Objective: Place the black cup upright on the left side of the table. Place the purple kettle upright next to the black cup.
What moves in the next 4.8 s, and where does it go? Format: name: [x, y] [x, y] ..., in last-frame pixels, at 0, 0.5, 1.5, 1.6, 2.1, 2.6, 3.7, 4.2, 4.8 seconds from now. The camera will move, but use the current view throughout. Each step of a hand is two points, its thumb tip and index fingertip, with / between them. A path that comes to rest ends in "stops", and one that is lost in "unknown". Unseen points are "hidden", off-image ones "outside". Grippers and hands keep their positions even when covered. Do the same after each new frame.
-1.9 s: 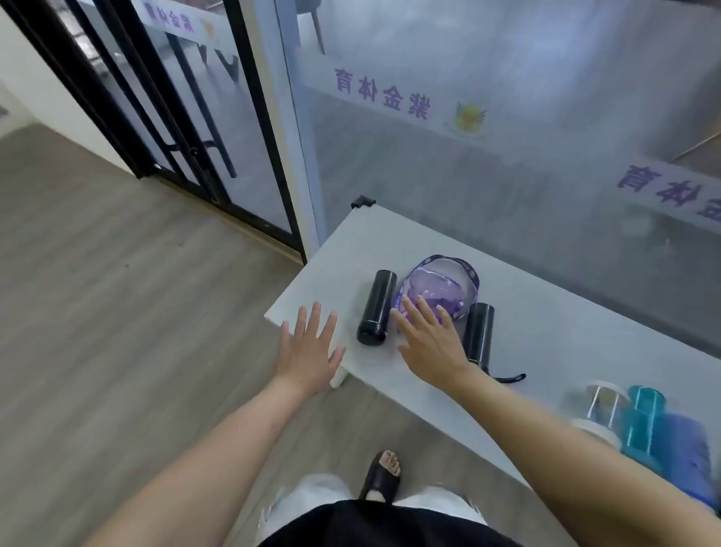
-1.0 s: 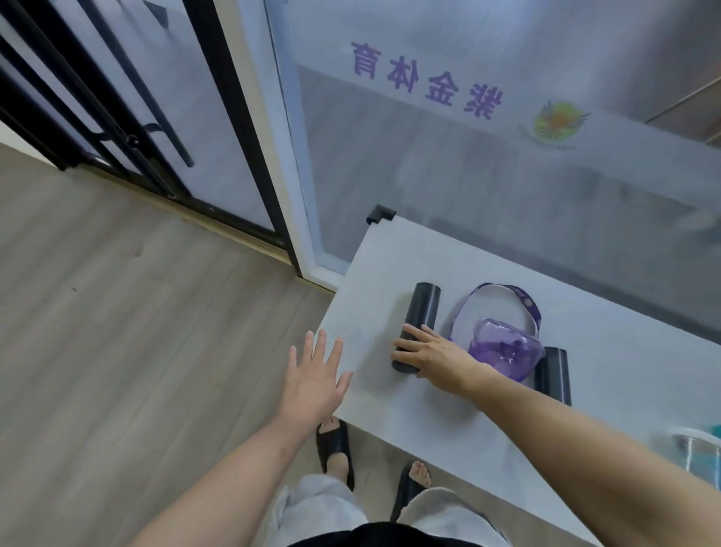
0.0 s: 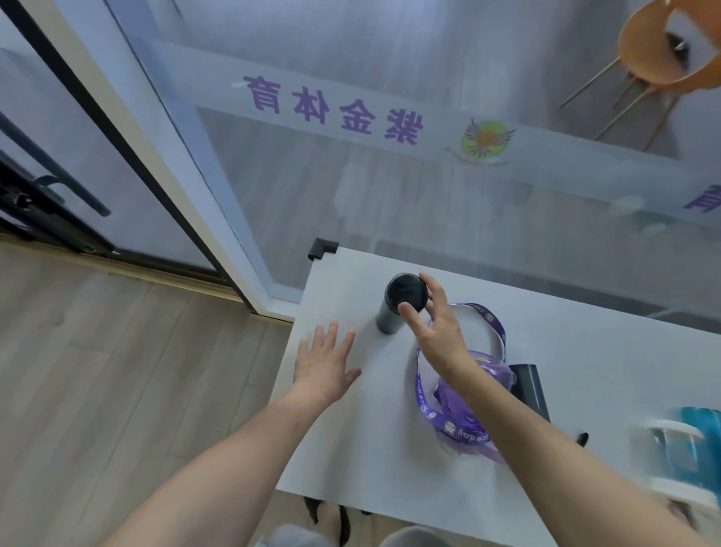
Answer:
black cup: [400, 302] [394, 259] [392, 248] stops
purple kettle with strap: [471, 404] [471, 404] [471, 404] [471, 404] [471, 404] [471, 404] [475, 362] [472, 340] [475, 340]
left hand: [357, 365]/[349, 326] [352, 378]/[353, 325] [352, 378]/[353, 326] [352, 378]/[353, 326] [365, 379]/[364, 340] [385, 409]/[394, 360] stops
right hand: [399, 306]/[417, 275] [385, 264]/[407, 237] [382, 254]/[409, 226] [382, 255]/[410, 224] [457, 348]/[460, 325] [487, 450]/[495, 411] [506, 336]/[500, 335] [494, 289]/[491, 297] [463, 341]/[489, 308]

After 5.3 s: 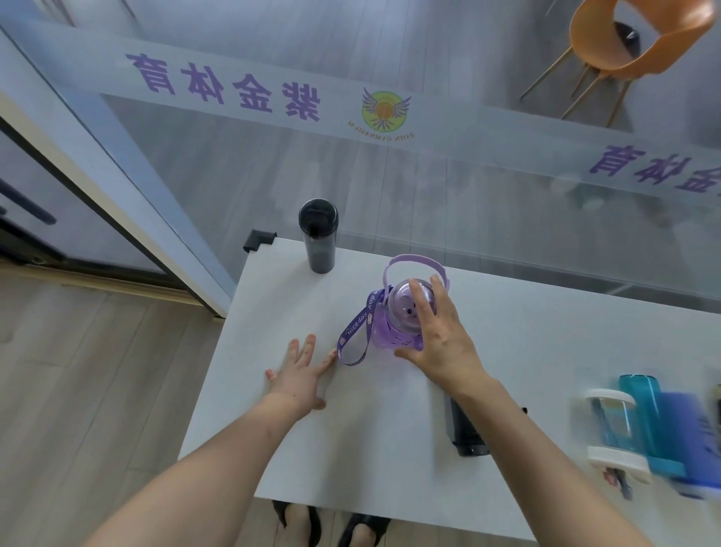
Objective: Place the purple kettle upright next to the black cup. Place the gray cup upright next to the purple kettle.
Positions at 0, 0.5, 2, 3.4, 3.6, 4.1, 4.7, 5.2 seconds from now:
purple kettle with strap: [404, 314] [395, 280] [393, 266] stops
gray cup with black lid and wrist loop: [464, 426] [464, 426] [464, 426] [537, 335] [549, 313] [563, 324] [556, 321] [533, 309]
left hand: [321, 403]/[333, 348] [320, 403]/[334, 349] [349, 399]/[357, 359] [412, 403]/[411, 355] [430, 401]/[422, 342] stops
right hand: [396, 351]/[412, 284] [396, 313]/[402, 251] [466, 354]/[451, 337] [497, 354]/[510, 322] [503, 332]/[520, 308] [498, 338]/[529, 325] [492, 335]/[526, 321] [491, 334]/[504, 317]

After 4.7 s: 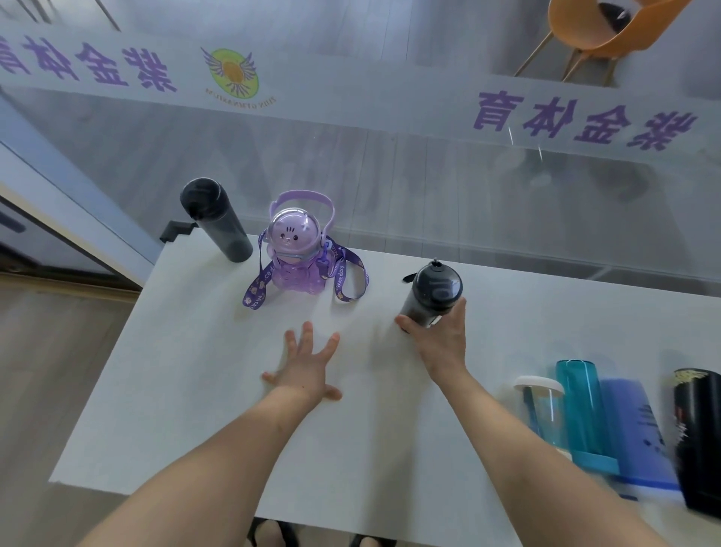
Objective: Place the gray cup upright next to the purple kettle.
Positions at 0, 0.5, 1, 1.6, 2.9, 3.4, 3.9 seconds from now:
gray cup with black lid and wrist loop: [430, 294] [420, 285] [400, 246] stops
left hand: [340, 396]/[338, 332] [340, 397]/[338, 330] [338, 396]/[337, 331] [337, 395]/[337, 331] [337, 395]/[337, 331] [374, 414]/[377, 362] [429, 448]/[441, 383]
right hand: [397, 318]/[436, 303] [404, 318]/[418, 300] [384, 282]/[401, 263] [384, 275]/[403, 254] [383, 284]/[411, 257] [479, 383]/[481, 364] [521, 454]/[515, 426]

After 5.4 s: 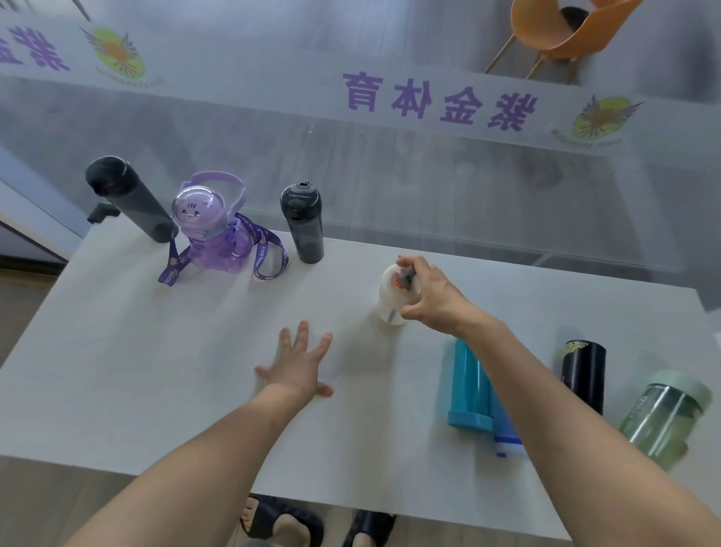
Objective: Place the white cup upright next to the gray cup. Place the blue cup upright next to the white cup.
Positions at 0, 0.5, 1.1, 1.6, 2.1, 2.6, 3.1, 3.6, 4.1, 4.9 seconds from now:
white cup with ring-loop lid: [397, 293] [393, 291] [397, 287] [380, 259] [375, 243] stops
teal-blue cup: [471, 386] [471, 386] [471, 386] [471, 386] [471, 386] [471, 386] [471, 386] [471, 386] [469, 391] [460, 324]
left hand: [331, 390]/[329, 331] [331, 391]/[330, 331] [337, 373]/[329, 312] [337, 373]/[330, 309] [337, 371]/[330, 308] [336, 372]/[330, 307] [336, 371]/[330, 308] [336, 371]/[329, 308] [366, 387]/[365, 342] [382, 401]/[381, 345]
right hand: [404, 312]/[399, 266] [414, 306]/[389, 261] [387, 301]/[413, 277] [368, 267]/[386, 243] [364, 249]/[383, 224] [364, 250]/[382, 226] [364, 251]/[381, 226] [367, 256]/[399, 232] [478, 364]/[444, 351] [465, 346]/[469, 308]

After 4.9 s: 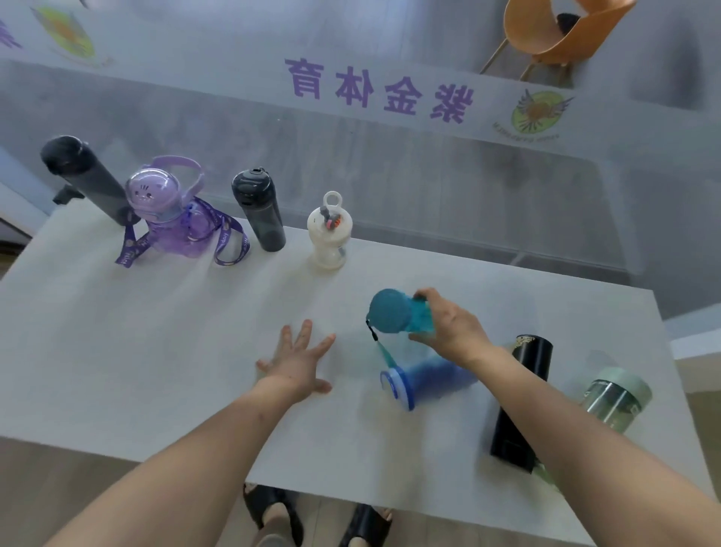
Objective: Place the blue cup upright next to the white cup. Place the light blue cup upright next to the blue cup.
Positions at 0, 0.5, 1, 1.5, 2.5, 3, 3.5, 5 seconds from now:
teal-blue cup: [402, 312] [444, 295] [441, 300] [427, 284] [407, 237] stops
light blue cup with white lid: [428, 381] [428, 381] [413, 359] [408, 330] [408, 330] [408, 330] [408, 330] [467, 315]
left hand: [329, 388]/[333, 333] [362, 345]/[346, 313] [370, 348]/[369, 322] [362, 330]/[345, 307] [362, 344]/[347, 319] [362, 343]/[347, 319] [362, 344]/[347, 319] [410, 373]/[399, 313]
right hand: [411, 336]/[418, 299] [415, 311]/[440, 285] [411, 318]/[446, 297] [404, 307]/[434, 294] [385, 259]/[414, 248] [384, 260]/[411, 247] [384, 259]/[413, 245] [441, 338]/[470, 309]

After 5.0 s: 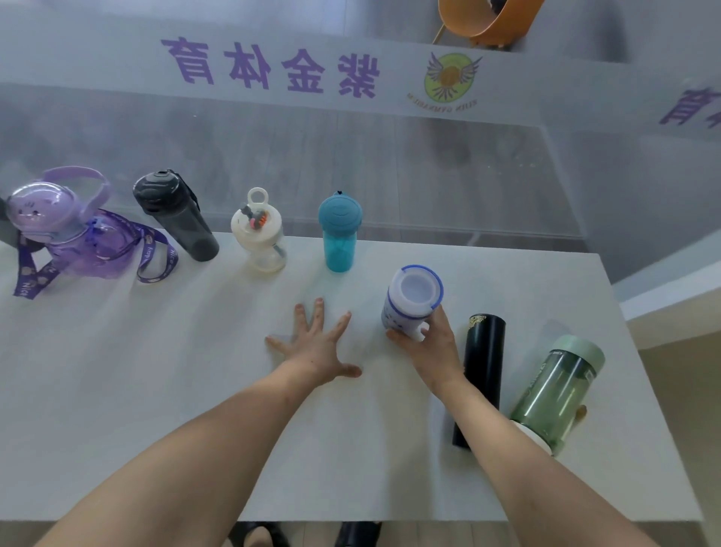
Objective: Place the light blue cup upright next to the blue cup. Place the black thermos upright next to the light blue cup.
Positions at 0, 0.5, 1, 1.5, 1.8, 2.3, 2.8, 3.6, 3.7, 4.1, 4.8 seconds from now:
light blue cup with white lid: [411, 302] [413, 251] [413, 233] stops
black thermos with gold pattern: [481, 374] [481, 374] [481, 374] [481, 374] [481, 374] [485, 393] [500, 382] [569, 289] [562, 286] [541, 243] [534, 231]
left hand: [363, 372]/[347, 309] [362, 369]/[349, 309] [363, 369]/[348, 309] [362, 370]/[348, 309] [361, 368]/[348, 308] [371, 369]/[366, 323] [400, 397]/[400, 334] [439, 381]/[416, 315] stops
right hand: [389, 330]/[415, 296] [394, 285]/[415, 264] [392, 268]/[414, 253] [394, 267]/[415, 251] [393, 272]/[417, 256] [479, 345]/[455, 328] [495, 359]/[466, 359] [492, 328]/[507, 293] [490, 328]/[505, 296] [472, 286]/[490, 262] [467, 271]/[486, 247]

